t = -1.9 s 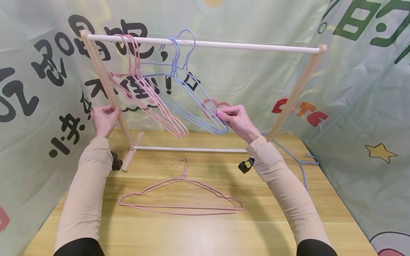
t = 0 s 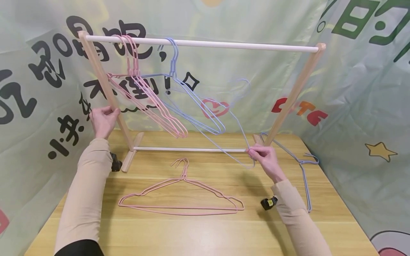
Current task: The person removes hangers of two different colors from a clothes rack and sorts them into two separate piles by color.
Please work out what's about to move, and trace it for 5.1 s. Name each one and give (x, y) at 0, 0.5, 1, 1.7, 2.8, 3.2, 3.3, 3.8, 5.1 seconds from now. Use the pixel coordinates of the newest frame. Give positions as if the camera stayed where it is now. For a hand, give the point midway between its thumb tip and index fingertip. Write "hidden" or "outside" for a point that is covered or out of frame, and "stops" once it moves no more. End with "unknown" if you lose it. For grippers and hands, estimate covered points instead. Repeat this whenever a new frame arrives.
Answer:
blue wire hanger: (221, 122) (252, 133) (290, 137) (329, 135) (297, 159) (294, 164) (293, 165) stops
right hand: (251, 151) (274, 168) (297, 175) (315, 176) (313, 192) (310, 193) (311, 193) (291, 173) (211, 116)

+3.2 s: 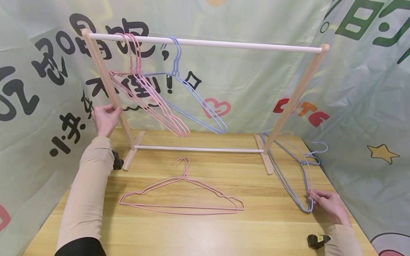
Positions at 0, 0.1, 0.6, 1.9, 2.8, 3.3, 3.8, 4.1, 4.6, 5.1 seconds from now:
right hand: (311, 194) (312, 194) (292, 173) (214, 116) (212, 117) (212, 119) (214, 120) (214, 119) (214, 118) (216, 121)

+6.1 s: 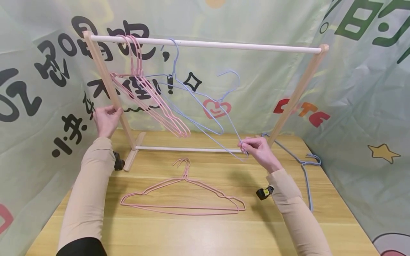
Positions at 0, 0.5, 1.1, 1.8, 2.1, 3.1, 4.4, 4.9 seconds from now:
blue wire hanger: (210, 116) (236, 121) (276, 123) (312, 132) (327, 136) (299, 162) (292, 166) (292, 166)
right hand: (243, 146) (264, 155) (293, 168) (317, 180) (323, 184) (317, 195) (226, 124) (208, 121)

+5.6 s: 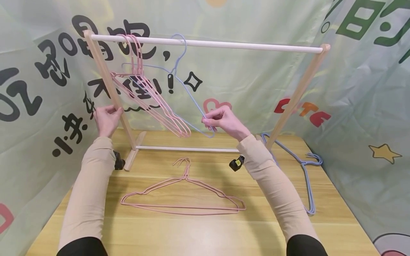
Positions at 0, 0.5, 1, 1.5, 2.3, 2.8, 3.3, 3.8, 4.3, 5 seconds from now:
blue wire hanger: (174, 90) (172, 88) (170, 86) (180, 98) (236, 122) (264, 124) (290, 128) (304, 132) (322, 138) (301, 159)
right hand: (205, 122) (202, 122) (201, 122) (214, 131) (262, 158) (281, 165) (295, 171) (304, 176) (311, 180) (312, 192)

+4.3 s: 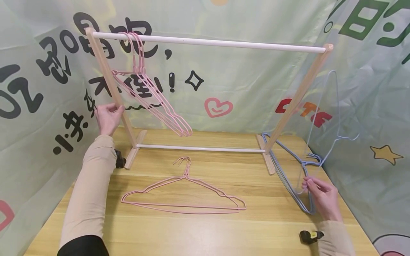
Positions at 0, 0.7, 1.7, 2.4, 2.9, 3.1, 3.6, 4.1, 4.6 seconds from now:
blue wire hanger: (324, 139) (303, 160) (295, 169) stops
right hand: (312, 181) (313, 193) (310, 181) (197, 122) (176, 115) (176, 115) (176, 115) (178, 115) (181, 116)

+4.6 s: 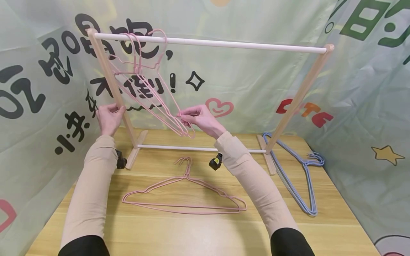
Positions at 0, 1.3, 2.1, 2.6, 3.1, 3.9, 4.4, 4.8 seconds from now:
pink wire hanger: (158, 87) (169, 101) (188, 137) (190, 161) (185, 179) (182, 191) stops
right hand: (182, 117) (195, 126) (218, 154) (223, 177) (223, 189) (220, 193) (206, 150) (182, 122)

